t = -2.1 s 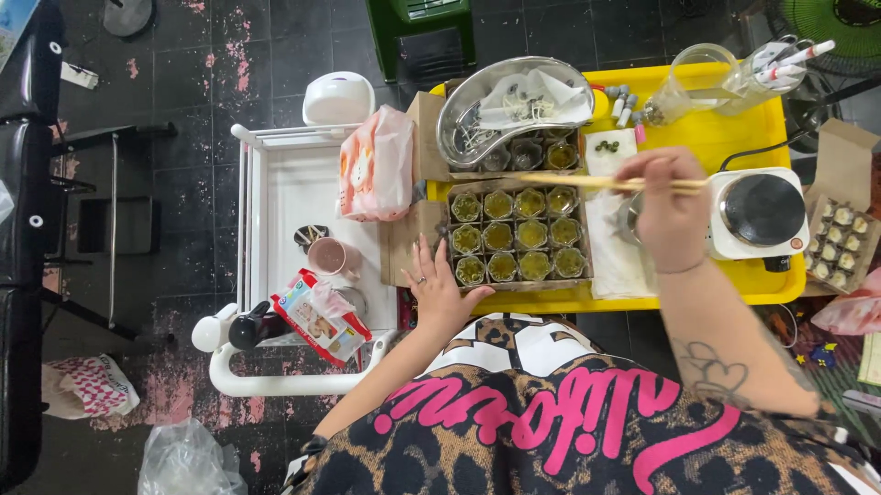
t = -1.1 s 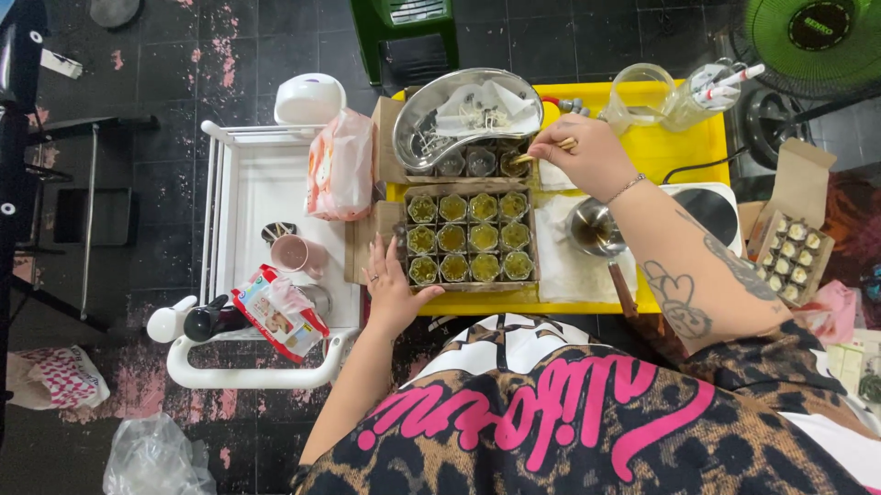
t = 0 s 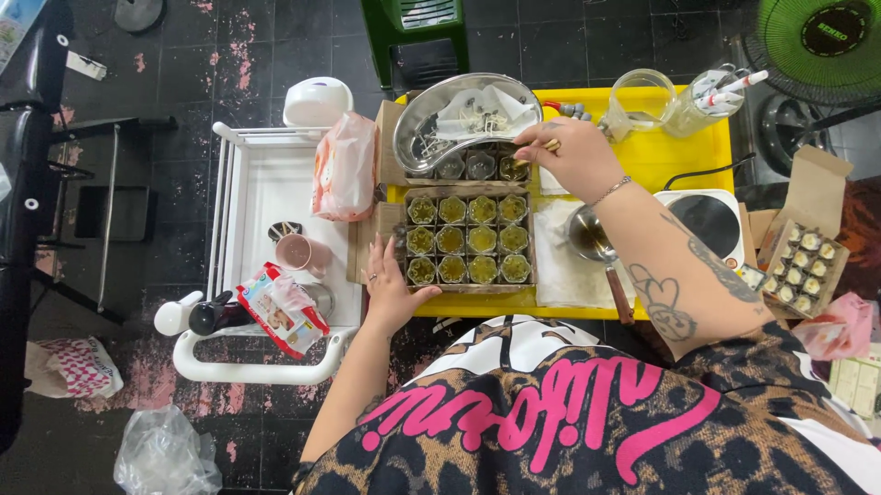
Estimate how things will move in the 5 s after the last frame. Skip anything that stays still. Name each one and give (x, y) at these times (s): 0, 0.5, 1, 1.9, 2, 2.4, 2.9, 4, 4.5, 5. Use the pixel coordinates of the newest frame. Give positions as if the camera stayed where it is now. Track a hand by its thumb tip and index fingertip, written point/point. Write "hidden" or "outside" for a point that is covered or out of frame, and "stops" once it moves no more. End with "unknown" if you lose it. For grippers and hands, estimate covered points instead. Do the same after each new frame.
pair of wooden chopsticks: (537, 154) (544, 158) (538, 159) (542, 162) (536, 160) (534, 159) (541, 160) (561, 173) (570, 198) (587, 180)
steel kidney dish of wicks: (463, 117) (463, 117) (463, 117) (463, 117) (463, 117) (463, 117) (463, 117) (463, 117) (474, 124) (440, 133)
left hand: (439, 292)/(388, 239) (439, 292)/(389, 240) (439, 292)/(388, 239) (440, 292)/(389, 240) (440, 293)/(389, 240) (440, 293)/(389, 240) (440, 293)/(389, 240) (399, 217)/(376, 190) (413, 149)/(412, 133) (408, 193)/(394, 178)
right hand: (523, 153)/(519, 141) (526, 158)/(525, 149) (526, 158)/(522, 150) (526, 160)/(526, 151) (525, 159)/(521, 154) (523, 158)/(518, 151) (524, 157)/(525, 148) (556, 171)/(559, 160) (568, 204)/(572, 195) (595, 175)/(590, 169)

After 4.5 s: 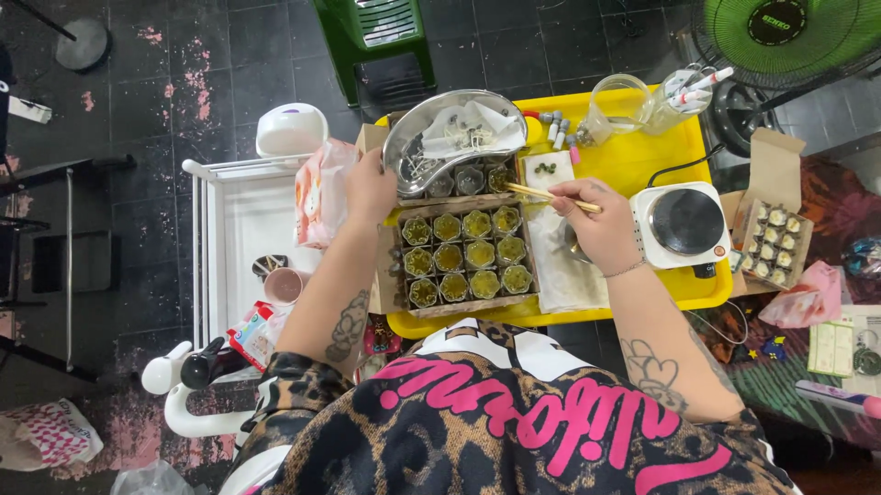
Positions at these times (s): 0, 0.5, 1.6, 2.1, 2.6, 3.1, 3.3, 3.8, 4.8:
pair of wooden chopsticks: (553, 197) (567, 177) (521, 138) (515, 132) (519, 136) (523, 123) (522, 105) (514, 99) (504, 105)
steel kidney dish of wicks: (449, 135) (416, 146) (411, 153) stops
left hand: (391, 166)/(387, 150) (391, 210)/(375, 197) (397, 244)/(365, 231) (407, 284)/(362, 270) (413, 284)/(367, 268) stops
right hand: (552, 202)/(554, 193) (574, 172)/(569, 166) (509, 125)/(510, 122) (501, 122)/(503, 116) (507, 120)/(509, 116) (512, 102)/(515, 102) (514, 82)/(517, 84) (503, 82)/(503, 79) (492, 91)/(496, 86)

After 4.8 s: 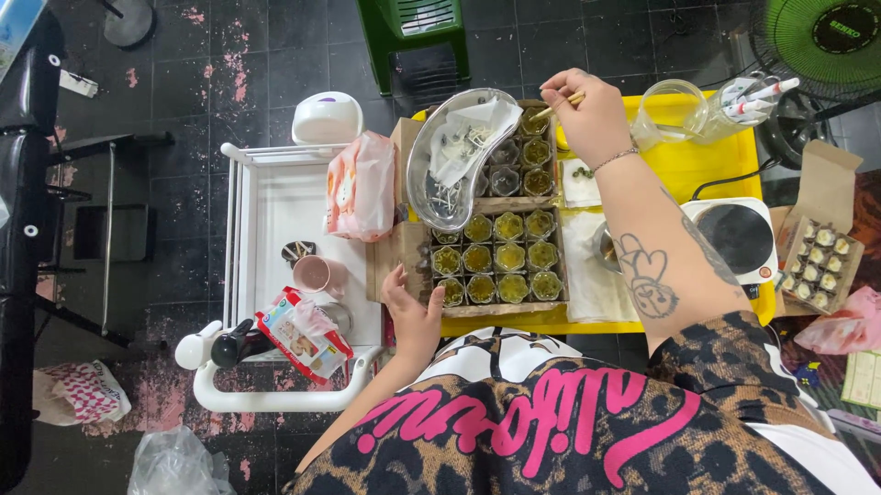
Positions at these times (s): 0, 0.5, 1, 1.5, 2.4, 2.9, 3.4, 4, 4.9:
pair of wooden chopsticks: (556, 107) (568, 106) (572, 113) (566, 108) (584, 126) (588, 129) (588, 147) (700, 217) (648, 263)
left hand: (441, 289)/(399, 268) (441, 289)/(400, 267) (437, 289)/(401, 267) (433, 288)/(400, 268) (431, 286)/(398, 267) (430, 287)/(397, 267) (424, 288)/(397, 269) (427, 281)/(405, 260) (475, 278)/(456, 255)
right hand: (545, 93)/(549, 87) (556, 85)/(561, 85) (564, 87)/(565, 86) (554, 93)/(554, 85) (584, 113)/(583, 108) (594, 115)/(596, 102) (611, 139)/(615, 123) (752, 214)/(766, 200) (648, 247)/(647, 252)

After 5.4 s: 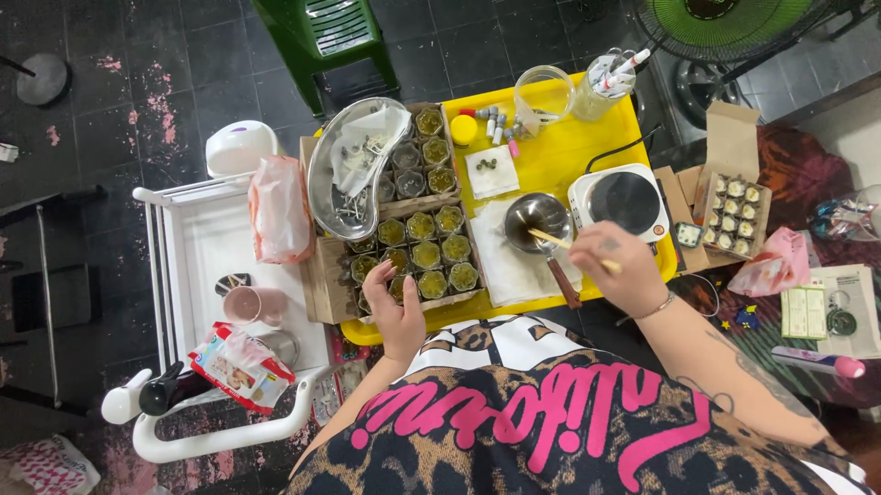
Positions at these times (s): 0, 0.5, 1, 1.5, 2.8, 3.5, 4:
pair of wooden chopsticks: (574, 249) (558, 255) (553, 258) (569, 261) stops
steel kidney dish of wicks: (351, 165) (351, 165) (351, 165) (351, 165) (362, 158) (368, 148) (368, 148)
left hand: (409, 281)/(389, 265) (420, 281)/(400, 264) (422, 280)/(401, 263) (410, 274)/(396, 262) (327, 213)/(291, 201) (355, 191)/(350, 180) (358, 153)/(371, 143)
right hand: (570, 258)/(574, 253) (556, 289)/(552, 274) (545, 317)/(544, 269) (606, 309)/(585, 264) (632, 290)/(636, 275) (625, 291)/(631, 282) (614, 297)/(619, 288)

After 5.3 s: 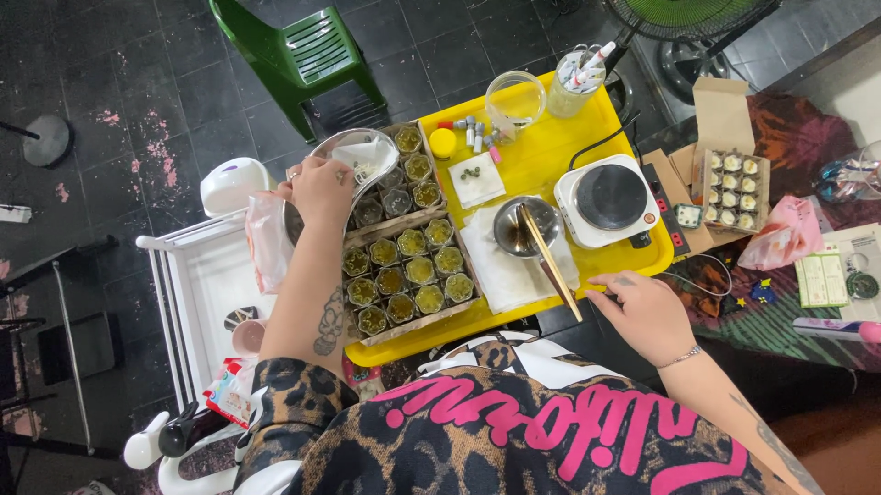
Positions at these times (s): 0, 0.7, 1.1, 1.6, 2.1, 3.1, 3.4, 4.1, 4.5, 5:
steel kidney dish of wicks: (337, 179) (347, 195) (323, 230) (326, 288) (303, 304) stops
left hand: (348, 178)/(349, 178) (312, 181)/(304, 164) (298, 235)/(291, 226) (310, 285)/(301, 273) (308, 283)/(291, 270) (349, 275)/(338, 272) (349, 276)/(343, 274) (346, 271)/(340, 272) (344, 266)/(336, 265) (355, 326)/(343, 320)
right hand: (591, 298)/(594, 286) (582, 291)/(587, 279) (573, 290)/(578, 277) (554, 300)/(562, 289) (520, 316)/(524, 304) (506, 335)/(509, 322) (512, 325)/(514, 311) (490, 334)/(491, 318) (406, 334)/(401, 314) (379, 321)/(368, 293)

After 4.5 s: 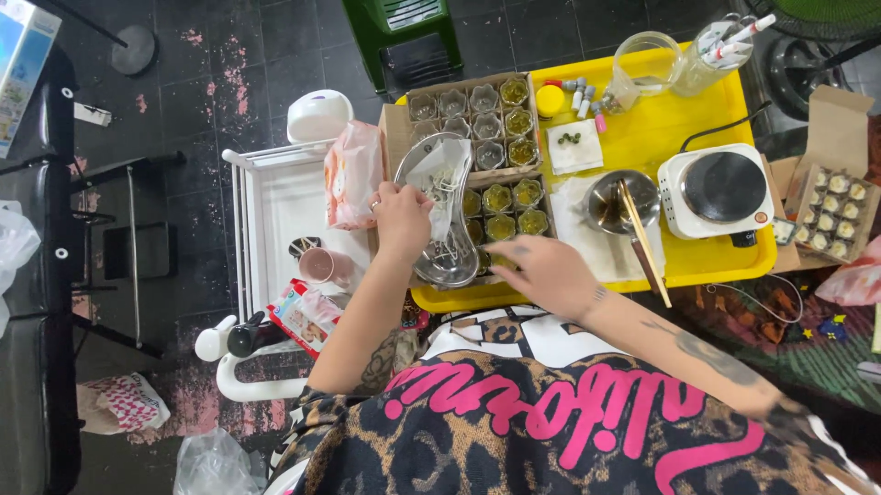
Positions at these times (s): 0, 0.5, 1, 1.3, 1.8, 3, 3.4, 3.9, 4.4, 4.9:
short white candle wick: hidden (453, 242) (465, 250) (472, 252) (497, 252) (511, 256) (507, 253) (513, 256) stops
left hand: (429, 204)/(421, 201) (448, 252)/(439, 244) (462, 254)/(453, 246) (460, 257)/(455, 240) (439, 229)/(441, 220) (496, 257)/(494, 253) (493, 255)/(493, 248) (429, 215)/(420, 211) (432, 213)/(425, 205) (440, 207)/(432, 199)
right hand: (496, 269)/(491, 251) (472, 252)/(462, 225) (483, 254)/(477, 250) (491, 256)/(486, 247) (511, 258)/(507, 250) (530, 256)/(518, 257) (527, 253)/(516, 260) (531, 256)/(520, 262) stops

